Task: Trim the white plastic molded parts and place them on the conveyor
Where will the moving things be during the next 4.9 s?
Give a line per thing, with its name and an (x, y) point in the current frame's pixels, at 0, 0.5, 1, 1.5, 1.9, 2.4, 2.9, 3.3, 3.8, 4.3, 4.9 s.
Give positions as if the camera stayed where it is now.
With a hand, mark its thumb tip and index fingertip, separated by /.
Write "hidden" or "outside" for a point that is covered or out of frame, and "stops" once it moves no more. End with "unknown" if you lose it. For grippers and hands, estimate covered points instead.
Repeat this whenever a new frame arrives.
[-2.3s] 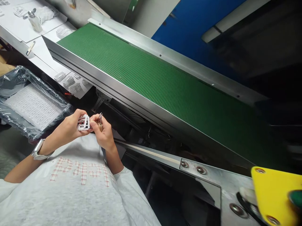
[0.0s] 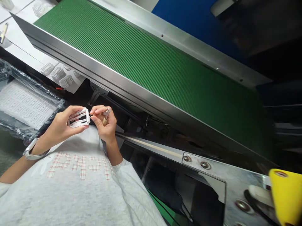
white plastic molded parts: (79, 118) (79, 118) (79, 116) (78, 117) (79, 121) (79, 122) (77, 125) (77, 126) (75, 126) (74, 127) (81, 135)
beige-handled cutting nippers: (106, 117) (107, 119) (95, 123) (96, 127) (103, 126) (104, 125) (102, 127) (101, 128) (100, 128) (99, 129) (101, 124)
left hand: (87, 125)/(85, 111) (86, 125)/(86, 111) (85, 124)/(84, 109) (83, 126)/(84, 111) (85, 131)/(87, 114) (85, 133)/(87, 115) (85, 135)/(85, 116) (84, 135)/(84, 118) (82, 135)/(83, 118) (81, 136)/(83, 118) (83, 141)/(90, 124)
right hand: (91, 115)/(94, 114) (93, 117)/(98, 118) (91, 118)/(93, 120) (90, 130)/(92, 124) (93, 135)/(101, 115) (98, 131)/(104, 118) (95, 135)/(101, 121) (96, 135)/(100, 120) (94, 134)/(99, 123) (92, 133)/(99, 127) (96, 124)/(104, 120)

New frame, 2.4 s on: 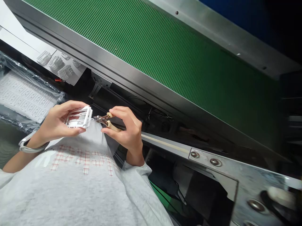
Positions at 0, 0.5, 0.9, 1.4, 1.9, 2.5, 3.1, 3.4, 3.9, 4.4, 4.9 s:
white plastic molded parts: (80, 117) (78, 121) (77, 121) (75, 122) (74, 122) (83, 131) (76, 114) (79, 115) (85, 122) (85, 125) (84, 127)
beige-handled cutting nippers: (107, 120) (105, 123) (104, 124) (102, 124) (101, 125) (104, 118) (104, 120) (106, 120) (108, 124) (109, 125) (109, 130)
left hand: (86, 129)/(88, 109) (86, 131)/(86, 111) (86, 131)/(85, 112) (84, 131)/(84, 112) (83, 133)/(84, 113) (85, 137)/(92, 119) (86, 122)/(80, 100) (89, 126)/(87, 102) (92, 136)/(97, 109) (93, 137)/(98, 112) (93, 140)/(96, 115)
right hand: (100, 126)/(107, 113) (98, 130)/(104, 116) (98, 131)/(102, 115) (96, 129)/(101, 118) (94, 129)/(101, 122) (99, 119)/(107, 115) (97, 123)/(106, 117) (99, 123)/(106, 116) (100, 129)/(107, 118) (101, 130)/(107, 123) (102, 133)/(108, 125)

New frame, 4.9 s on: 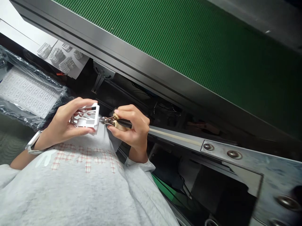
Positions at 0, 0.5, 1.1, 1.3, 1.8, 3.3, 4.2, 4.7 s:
white plastic molded parts: (87, 117) (87, 118) (85, 116) (84, 115) (84, 117) (67, 101) (79, 103) (77, 103)
beige-handled cutting nippers: (114, 121) (113, 119) (113, 117) (112, 117) (112, 119) (113, 112) (107, 113) (103, 112)
left hand: (96, 131)/(99, 104) (95, 132)/(97, 105) (94, 129)/(99, 102) (94, 129)/(98, 101) (94, 131)/(97, 102) (79, 109)/(69, 86) (86, 107)/(81, 88) (84, 105)/(79, 87)
right hand: (106, 124)/(112, 115) (105, 124)/(112, 112) (103, 122)/(110, 112) (104, 122)/(110, 112) (104, 122)/(110, 115) (106, 114)/(115, 112) (99, 115)/(106, 113) (95, 113)/(102, 111)

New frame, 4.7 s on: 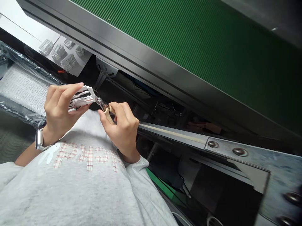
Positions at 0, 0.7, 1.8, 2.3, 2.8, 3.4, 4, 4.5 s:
white plastic molded parts: (82, 99) (81, 97) (80, 94) (80, 96) (79, 96) (81, 102) (81, 103) (83, 109)
beige-handled cutting nippers: (107, 109) (105, 107) (105, 105) (104, 106) (103, 106) (108, 97) (108, 94) (108, 94)
left hand: (88, 101)/(84, 82) (90, 100)/(82, 82) (89, 99)/(81, 80) (88, 99)/(82, 82) (87, 99)/(81, 83) (90, 106)/(83, 89) (90, 108)/(88, 90) (94, 118)/(91, 94)
right hand: (99, 110)/(106, 108) (99, 107)/(105, 107) (98, 106)/(104, 108) (97, 107)/(104, 108) (97, 107)/(102, 109) (91, 102)/(101, 99) (93, 99)/(99, 96) (92, 103)/(99, 96)

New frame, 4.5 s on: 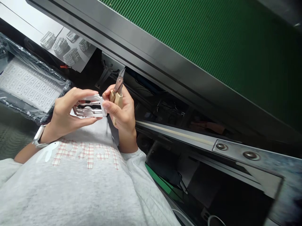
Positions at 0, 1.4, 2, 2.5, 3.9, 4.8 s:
white plastic molded parts: (90, 107) (92, 104) (88, 93) (87, 93) (82, 92) (88, 100)
beige-handled cutting nippers: (118, 93) (121, 91) (116, 105) (113, 105) (109, 104) (110, 95)
left hand: (100, 117)/(99, 92) (101, 115)/(103, 91) (99, 109)/(88, 76) (99, 105)/(86, 76) (94, 102)/(81, 76) (98, 110)/(92, 84)
right hand: (101, 102)/(107, 95) (108, 95)/(112, 92) (110, 109)/(117, 103) (110, 107)/(114, 102) (106, 106)/(108, 102) (99, 102)/(104, 93)

